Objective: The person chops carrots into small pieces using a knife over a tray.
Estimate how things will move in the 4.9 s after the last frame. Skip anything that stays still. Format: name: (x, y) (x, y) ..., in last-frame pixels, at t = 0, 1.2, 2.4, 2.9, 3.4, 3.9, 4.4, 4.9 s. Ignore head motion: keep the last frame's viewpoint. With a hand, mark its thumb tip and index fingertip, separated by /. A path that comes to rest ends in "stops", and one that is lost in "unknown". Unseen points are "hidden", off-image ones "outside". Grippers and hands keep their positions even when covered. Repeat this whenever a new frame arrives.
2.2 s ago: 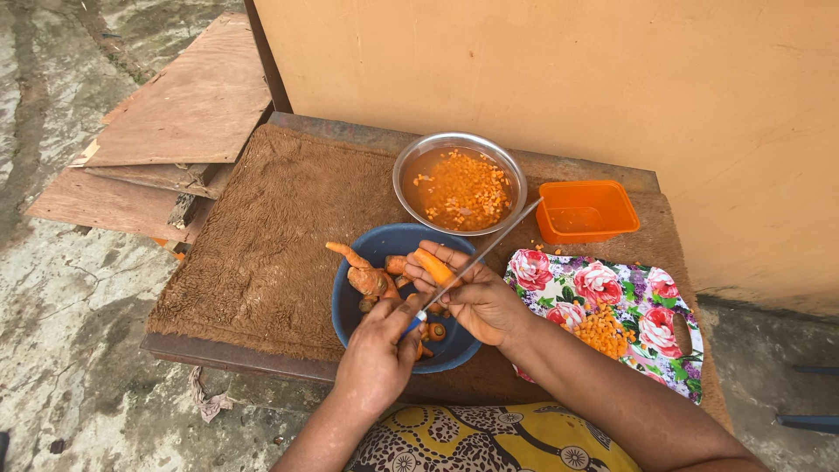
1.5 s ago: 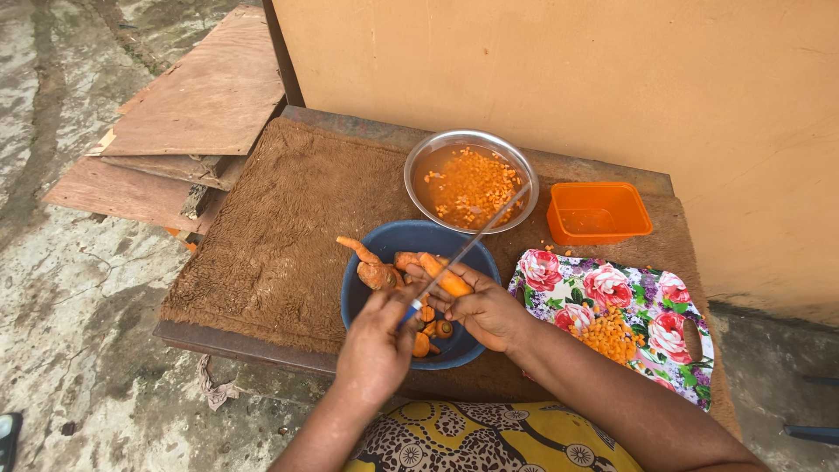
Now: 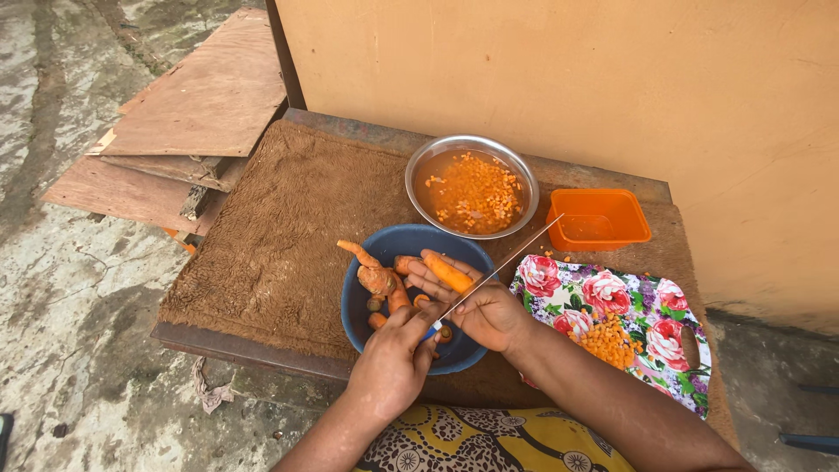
large knife with blue and white handle: (480, 283) (488, 301) (392, 262) (386, 275) (367, 280) (364, 282) (378, 283) (369, 284)
small peeled carrot: (450, 274) (437, 291) (402, 308) (393, 321) (376, 330) (376, 329) (388, 333) (399, 331)
left hand: (429, 335)/(434, 300) (431, 348)/(440, 309) (389, 333)/(376, 326) (384, 343)/(373, 332) (366, 351)/(355, 338) (362, 355)/(354, 342) (372, 355)/(365, 337) (381, 346)/(378, 333)
right hand: (461, 307)/(425, 255) (433, 312)/(417, 268) (459, 312)/(443, 274) (453, 327)/(431, 313) (470, 327)/(437, 310) (451, 317)/(461, 313) (429, 331)/(418, 305) (447, 323)/(451, 315)

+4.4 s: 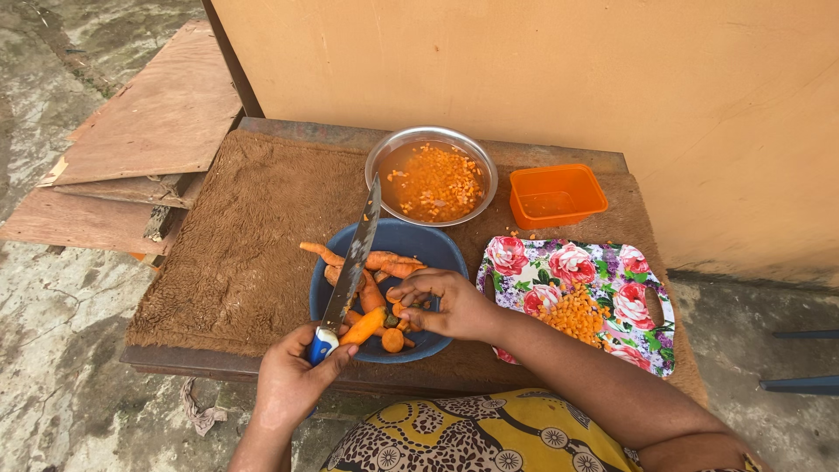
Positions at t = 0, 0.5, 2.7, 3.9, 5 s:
large knife with blue and white handle: (349, 279) (338, 280) (321, 279) (485, 288) (425, 293)
small peeled carrot: (363, 328) (373, 324) (385, 340) (520, 316) (465, 331)
left hand: (349, 350)/(341, 334) (356, 341)/(353, 329) (369, 364)/(368, 346) (507, 324)/(499, 316) (448, 339)/(444, 329)
right hand: (401, 320)/(388, 296) (420, 311)/(423, 303) (606, 326)/(603, 286) (688, 383)/(663, 348) (540, 351)/(536, 291)

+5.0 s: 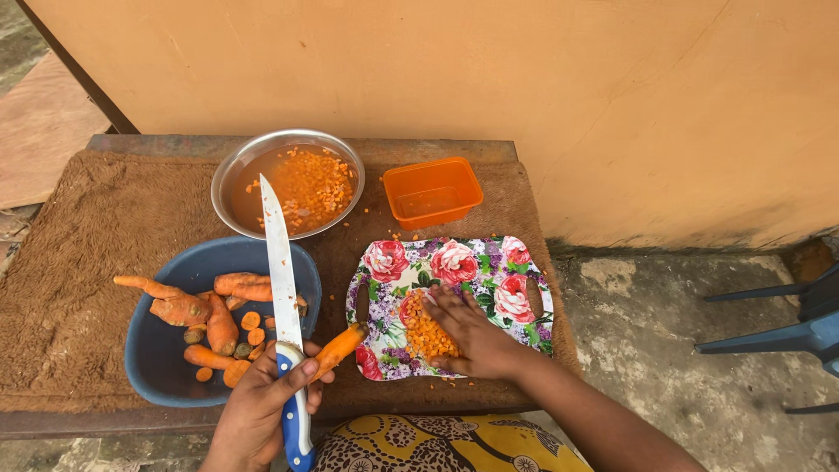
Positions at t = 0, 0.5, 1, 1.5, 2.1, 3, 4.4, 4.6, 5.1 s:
large knife with blue and white handle: (286, 315) (365, 312) (406, 268) (456, 277) (468, 288) (260, 266) (278, 268) (265, 266) (291, 283)
small peeled carrot: (336, 351) (403, 343) (456, 319) (491, 317) (472, 318) (282, 294) (289, 291) (291, 296) (286, 289)
left hand: (311, 363)/(315, 351) (380, 348)/(379, 339) (400, 294)/(412, 300) (433, 296)/(435, 309) (445, 336)/(432, 319) (271, 338)/(261, 328) (279, 331)/(270, 332) (278, 329)/(268, 329) (280, 339)/(268, 335)
right hand: (433, 361)/(428, 297) (448, 321)/(433, 302) (466, 335)/(456, 313) (500, 318)/(474, 299) (477, 331)/(455, 297) (300, 316)/(256, 279) (307, 323)/(259, 277) (308, 326)/(261, 277) (301, 316)/(262, 274)

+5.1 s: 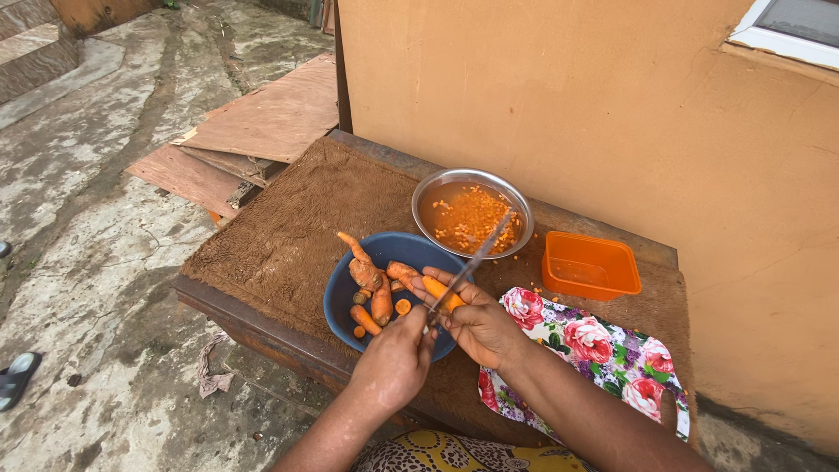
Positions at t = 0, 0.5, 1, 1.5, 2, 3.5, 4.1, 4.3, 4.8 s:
large knife with blue and white handle: (452, 291) (432, 276) (444, 299) (375, 281) (361, 277) (613, 395) (617, 385) (639, 397) (553, 354)
small peeled carrot: (443, 294) (446, 292) (446, 291) (485, 315) (499, 334) (598, 402) (614, 410) (613, 400) (536, 350)
left hand: (426, 332)/(417, 324) (410, 331)/(403, 323) (423, 342)/(412, 336) (375, 294)/(350, 316) (369, 290)/(330, 313) (588, 413)/(577, 398) (596, 407)/(578, 395) (597, 409)/(593, 388) (505, 375)/(519, 348)
right hand: (450, 321)/(427, 273) (458, 312)/(428, 280) (459, 313)/(433, 271) (497, 341)/(470, 290) (510, 358)/(483, 307) (586, 408)/(594, 393) (597, 413)/(604, 397) (600, 412)/(600, 387) (538, 376)/(521, 354)

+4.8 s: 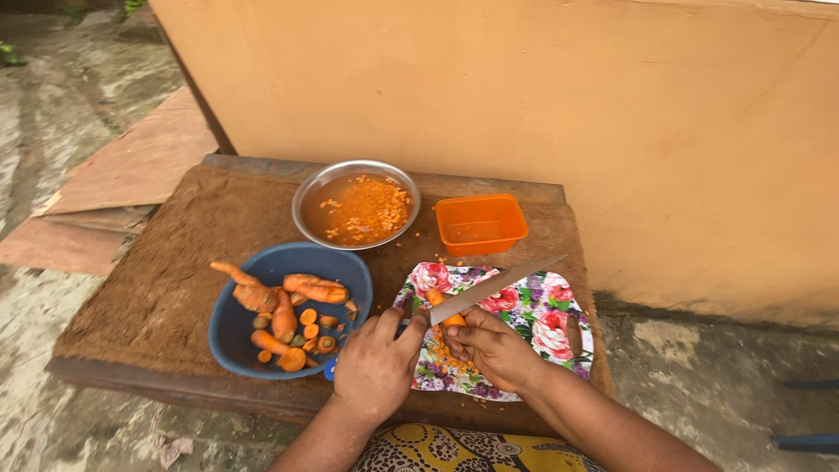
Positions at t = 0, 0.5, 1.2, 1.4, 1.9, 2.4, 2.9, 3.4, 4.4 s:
large knife with blue and white handle: (452, 308) (360, 315) (358, 325) (345, 313) (337, 297) (390, 299) (522, 335) (527, 340) (519, 349)
small peeled carrot: (446, 309) (365, 318) (372, 327) (366, 331) (363, 329) (472, 315) (542, 350) (543, 350) (531, 350)
left hand: (413, 341)/(420, 312) (327, 338)/(328, 310) (321, 351)/(320, 343) (307, 339)/(305, 334) (332, 325)/(318, 311) (387, 326)/(382, 321) (515, 361)/(507, 340) (520, 368)/(504, 354) (520, 374)/(508, 353)
right hand: (450, 333)/(436, 317) (375, 334)/(365, 330) (379, 343)/(369, 338) (370, 350)/(357, 334) (353, 344)/(339, 321) (474, 327)/(459, 309) (550, 353)/(533, 333) (550, 353)/(538, 339) (530, 335)/(518, 326)

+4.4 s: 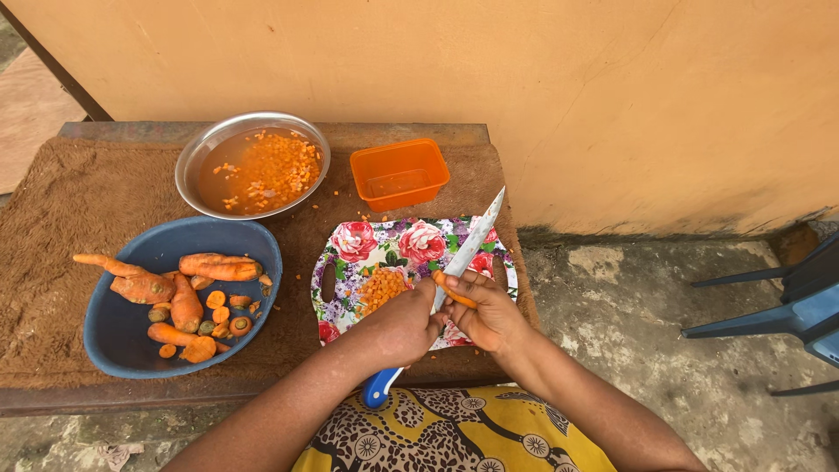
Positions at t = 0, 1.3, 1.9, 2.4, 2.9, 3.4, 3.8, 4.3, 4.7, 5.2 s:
large knife with blue and white handle: (439, 294) (437, 278) (432, 277) (438, 273) (435, 293) (405, 274) (434, 282) (429, 292) (437, 300) (446, 288)
small peeled carrot: (455, 291) (451, 286) (447, 286) (440, 280) (438, 286) (445, 276) (454, 286) (445, 289) (442, 298) (450, 285)
left hand: (442, 318)/(430, 300) (430, 319)/(411, 306) (428, 317)/(410, 302) (437, 312)/(419, 299) (442, 318)/(427, 290) (409, 312)/(394, 298) (430, 320)/(408, 311) (424, 326)/(406, 311) (432, 333)/(415, 315) (443, 326)/(427, 292)
right hand: (452, 276)/(440, 270) (465, 293)/(454, 274) (457, 291)/(449, 276) (445, 283)/(441, 274) (436, 277)/(431, 265) (452, 280)/(443, 269) (465, 290)/(455, 277) (457, 287)/(448, 279) (450, 289)/(442, 281) (448, 275)/(440, 269)

